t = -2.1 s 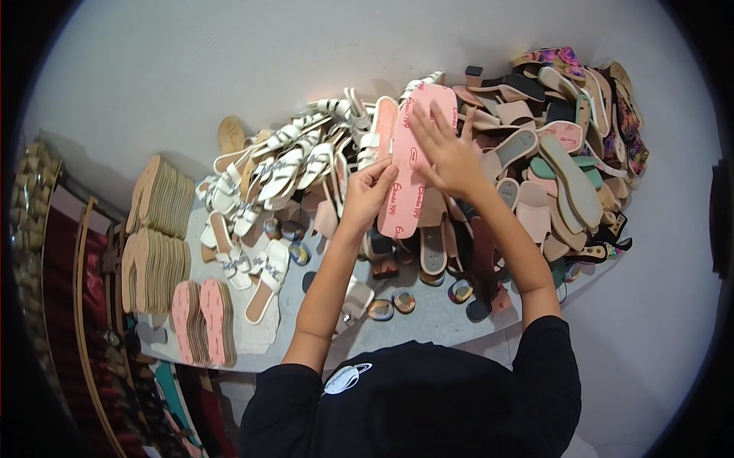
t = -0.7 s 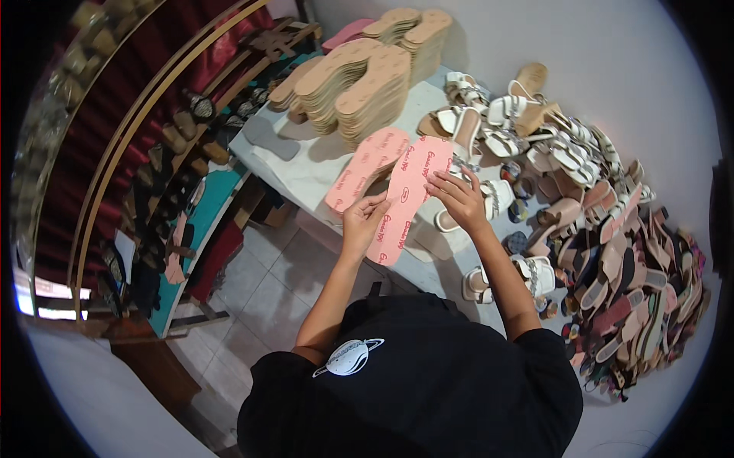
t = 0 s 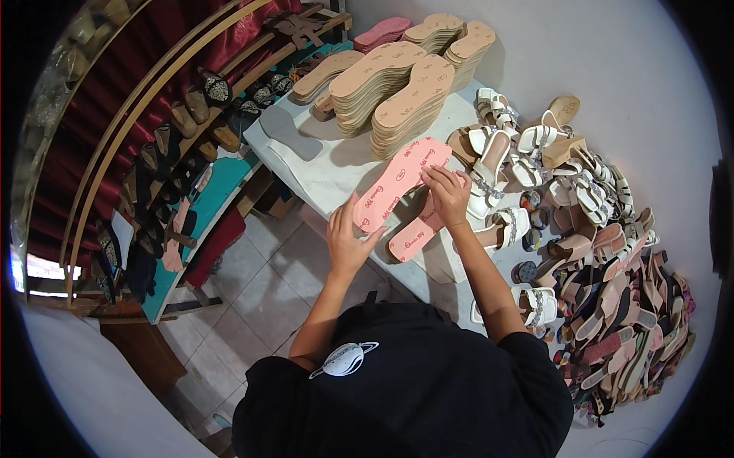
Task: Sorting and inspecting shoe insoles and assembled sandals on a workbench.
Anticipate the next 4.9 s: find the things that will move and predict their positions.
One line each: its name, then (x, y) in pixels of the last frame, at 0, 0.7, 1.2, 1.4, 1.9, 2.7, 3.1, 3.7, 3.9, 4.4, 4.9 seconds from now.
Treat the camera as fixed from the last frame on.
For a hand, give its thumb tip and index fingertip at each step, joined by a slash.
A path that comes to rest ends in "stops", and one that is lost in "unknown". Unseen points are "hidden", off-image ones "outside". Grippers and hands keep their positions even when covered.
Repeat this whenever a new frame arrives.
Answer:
pink printed insole: hidden hidden hidden hidden hidden hidden hidden hidden (637, 268) (643, 287) (649, 282)
left hand: (386, 231)/(354, 194) (382, 226)/(353, 194) (386, 226)/(361, 195) (404, 219)/(393, 191) (534, 256)/(545, 240) (618, 309)/(632, 296) (623, 293)/(631, 283) (622, 292)/(626, 282) (624, 289)/(632, 279) (643, 272)/(650, 260) (647, 275)/(648, 271)

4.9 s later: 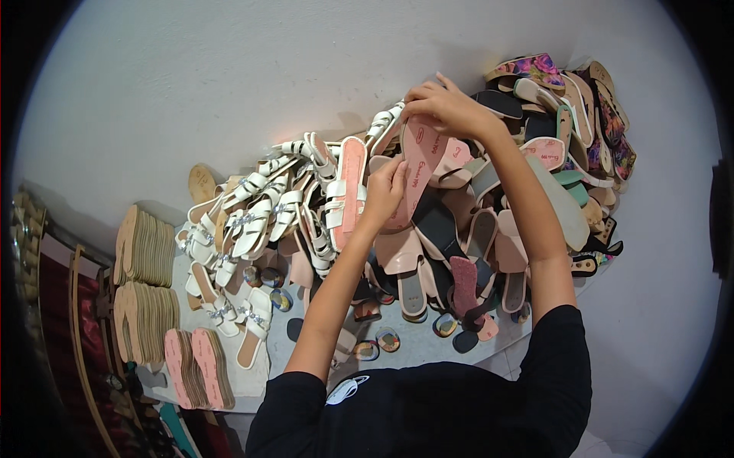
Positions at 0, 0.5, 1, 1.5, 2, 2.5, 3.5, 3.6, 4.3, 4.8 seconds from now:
pink printed insole: (417, 166) (368, 243) (273, 310) (222, 365) (205, 375) (208, 370) stops
left hand: (405, 166)/(406, 158) (353, 235)/(352, 218) (259, 310)/(261, 296) (217, 359)/(217, 346) (239, 408)/(200, 394) (237, 399)/(209, 394) (236, 397)/(214, 394) (236, 397)/(214, 393) (237, 398)/(216, 393) (239, 399)/(221, 395)
right hand: (425, 123)/(406, 120) (358, 260)/(352, 211) (318, 388)/(300, 385) (244, 353)/(226, 356) (230, 353)/(217, 356) (230, 350)/(218, 352) stops

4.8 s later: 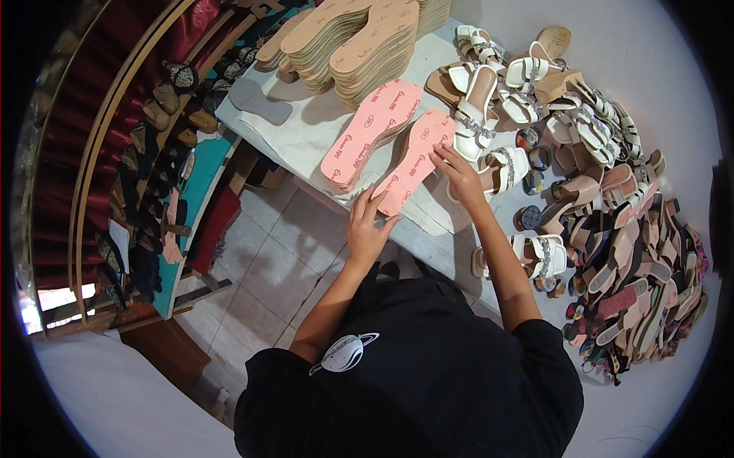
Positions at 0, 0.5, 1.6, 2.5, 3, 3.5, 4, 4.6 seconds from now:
pink printed insole: (656, 236) (656, 236) (656, 236) (642, 225) (652, 235) (687, 242) (647, 272) (626, 275)
left hand: (399, 217)/(383, 195) (458, 208)/(462, 191) (622, 273)/(632, 267) (645, 244)/(649, 241) (646, 230)/(650, 228) (655, 243)/(668, 229) (647, 251)/(647, 247) (636, 249)/(633, 244)
right hand: (450, 169)/(432, 155) (488, 194)/(485, 178) (626, 283)/(635, 274) (642, 233)/(640, 232) (661, 229)/(661, 224) (703, 232)/(707, 220) (667, 249)/(675, 239) (608, 281)/(634, 258)

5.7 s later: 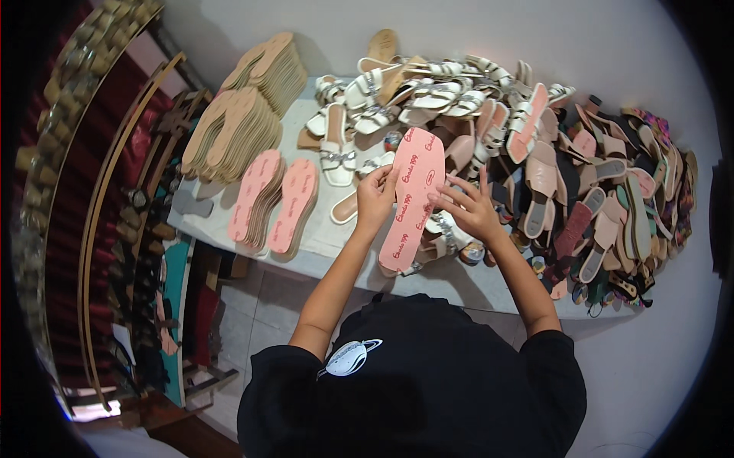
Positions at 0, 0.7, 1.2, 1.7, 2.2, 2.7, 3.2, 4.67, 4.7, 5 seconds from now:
pink printed insole: (413, 198) (310, 214) (289, 204) (292, 204) (292, 204) (291, 205) (292, 198) stops
left hand: (397, 168)/(401, 166) (302, 245)/(285, 226) (306, 256)/(267, 241) (304, 250)/(270, 239) (301, 249)/(274, 237) (300, 251)/(273, 239) (334, 224)/(322, 205) (577, 170)/(581, 151) (579, 171)/(582, 152) (578, 155)/(579, 139)
right hand: (450, 203)/(432, 197) (346, 200)/(331, 198) (326, 190)/(310, 187) (326, 191)/(313, 188) (331, 193)/(312, 189) (332, 193)/(311, 190) (355, 205)/(342, 190) (581, 146)/(586, 133) (580, 144)/(585, 131) (571, 143)/(579, 130)

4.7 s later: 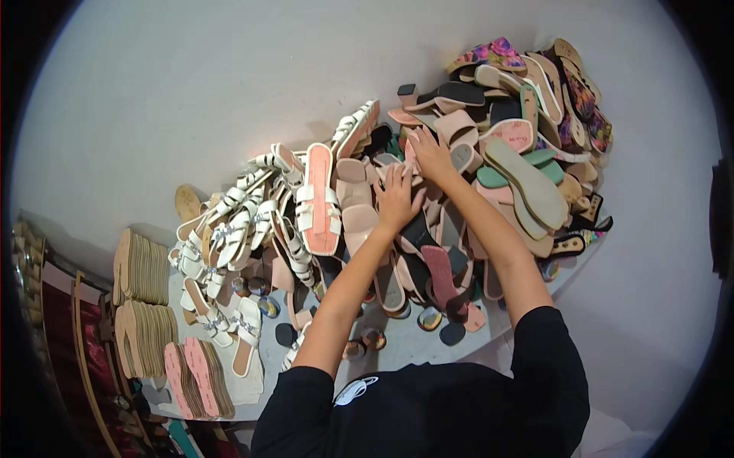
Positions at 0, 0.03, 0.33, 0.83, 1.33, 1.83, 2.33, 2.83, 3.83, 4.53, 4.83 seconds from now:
pink printed insole: (412, 153) (412, 153) (406, 147) (410, 153) (420, 90) (398, 193) (400, 225) (384, 257) (288, 355) (217, 388) (207, 384)
left hand: (418, 191)/(408, 168) (420, 190)/(410, 168) (410, 174)/(401, 154) (408, 175)/(394, 155) (395, 153)/(380, 129) (367, 176)/(369, 155) (372, 211)/(376, 197) (353, 236)/(357, 230) (265, 330)/(270, 326) (249, 422)/(215, 408) (238, 415)/(209, 408)
right hand: (412, 156)/(408, 139) (411, 153)/(408, 136) (408, 153)/(409, 132) (417, 138)/(415, 134) (433, 79)/(432, 69) (408, 142)/(399, 127) (391, 185)/(393, 147) (384, 309)/(369, 269) (321, 341)/(303, 348) (241, 367)/(231, 374) (228, 363)/(217, 369)

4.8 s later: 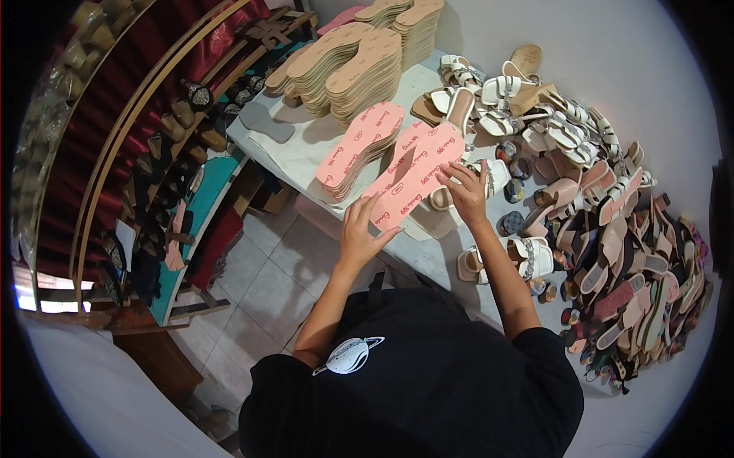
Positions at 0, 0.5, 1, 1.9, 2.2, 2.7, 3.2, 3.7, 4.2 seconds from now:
pink printed insole: (417, 177) (401, 168) stops
beige sandal with black sole: (634, 231) (634, 231) (634, 231) (634, 231) (634, 231) (634, 231) (634, 231) (636, 217) (640, 201)
left hand: (399, 231)/(376, 194) (386, 216)/(362, 187) (386, 216)/(364, 190) (449, 207)/(450, 186) (514, 230)/(522, 213) (586, 276)/(597, 263) (625, 252)/(633, 244) (633, 212)/(635, 210) (642, 192)/(645, 184)
right hand: (447, 184)/(437, 177) (431, 173)/(418, 165) (433, 174)/(416, 164) (468, 199)/(465, 183) (523, 244)/(528, 228) (585, 291)/(595, 279) (626, 282)/(633, 271) (640, 262)/(647, 253) (624, 227)/(623, 225)

